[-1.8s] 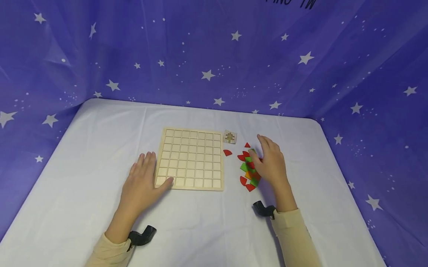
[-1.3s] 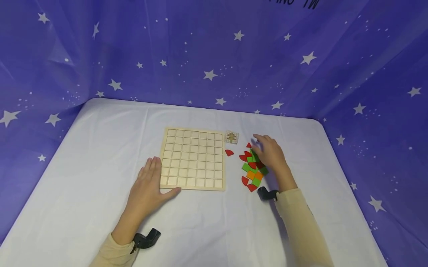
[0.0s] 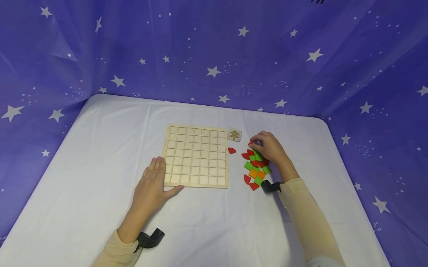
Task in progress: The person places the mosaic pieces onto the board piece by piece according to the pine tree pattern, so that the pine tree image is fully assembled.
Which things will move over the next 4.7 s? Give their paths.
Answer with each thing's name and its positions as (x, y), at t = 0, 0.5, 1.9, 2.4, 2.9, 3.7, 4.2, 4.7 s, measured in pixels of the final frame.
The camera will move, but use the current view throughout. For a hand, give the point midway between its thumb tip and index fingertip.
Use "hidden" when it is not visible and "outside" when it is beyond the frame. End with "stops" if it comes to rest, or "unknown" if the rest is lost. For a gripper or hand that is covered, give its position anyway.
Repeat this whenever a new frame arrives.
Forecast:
small red triangle mosaic piece: (251, 144) (251, 140) (204, 132) (200, 131) stops
right hand: (249, 144) (249, 142) (200, 134) (197, 133) stops

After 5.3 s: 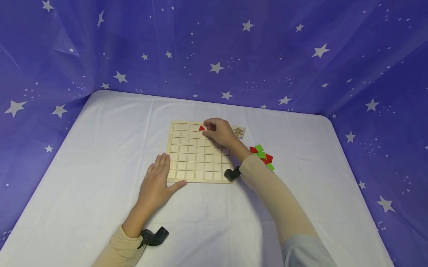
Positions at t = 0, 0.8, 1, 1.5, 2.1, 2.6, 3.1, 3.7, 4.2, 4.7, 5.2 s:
right hand: (202, 128) (242, 140) (255, 145) (260, 148) (258, 146) (253, 145) (235, 147) (232, 147) (236, 144) stops

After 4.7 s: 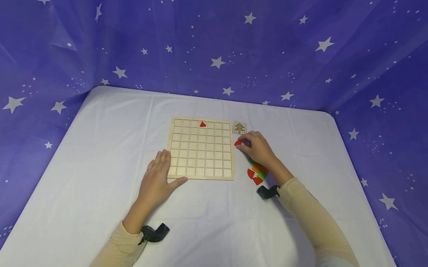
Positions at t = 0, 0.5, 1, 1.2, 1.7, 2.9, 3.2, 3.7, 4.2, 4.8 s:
red quarter-circle mosaic piece: (238, 143) (240, 142) (228, 137) (219, 135) (199, 132) (193, 131) stops
right hand: (237, 144) (238, 144) (226, 139) (218, 137) (198, 135) (191, 133) (192, 132) (192, 130) (205, 130) (252, 141)

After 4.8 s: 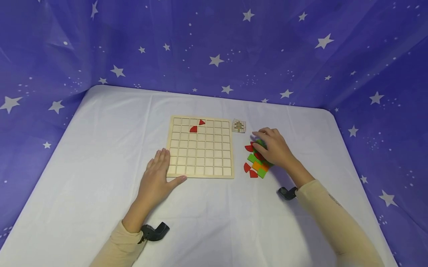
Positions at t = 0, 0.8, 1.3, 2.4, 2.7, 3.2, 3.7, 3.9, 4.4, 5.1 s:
green square mosaic piece: (263, 149) (263, 149) (265, 148) (237, 135) (223, 134) (204, 133) (201, 132) stops
right hand: (252, 140) (260, 148) (263, 150) (236, 136) (221, 134) (201, 134) (199, 133) (198, 133) stops

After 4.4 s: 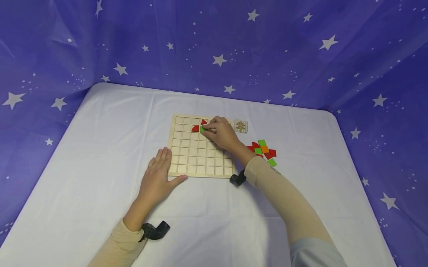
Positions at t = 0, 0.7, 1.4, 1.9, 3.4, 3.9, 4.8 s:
red quarter-circle mosaic piece: (273, 153) (273, 153) (273, 153) hidden (274, 146) stops
right hand: (200, 131) (201, 129) (212, 127) (251, 140) (278, 145) (276, 145) (274, 143)

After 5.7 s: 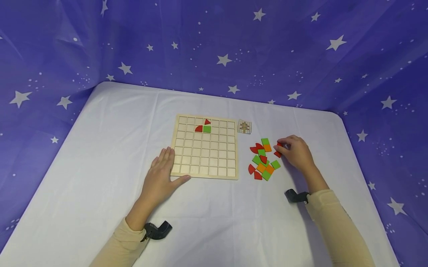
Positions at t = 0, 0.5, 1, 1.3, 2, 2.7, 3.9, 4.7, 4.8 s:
red quarter-circle mosaic piece: (280, 145) (279, 144) (282, 143) (282, 143) (281, 140) (239, 132) (216, 130) stops
right hand: (277, 145) (276, 144) (277, 143) (278, 142) (277, 140) (234, 134) (211, 130) (214, 130) (217, 130)

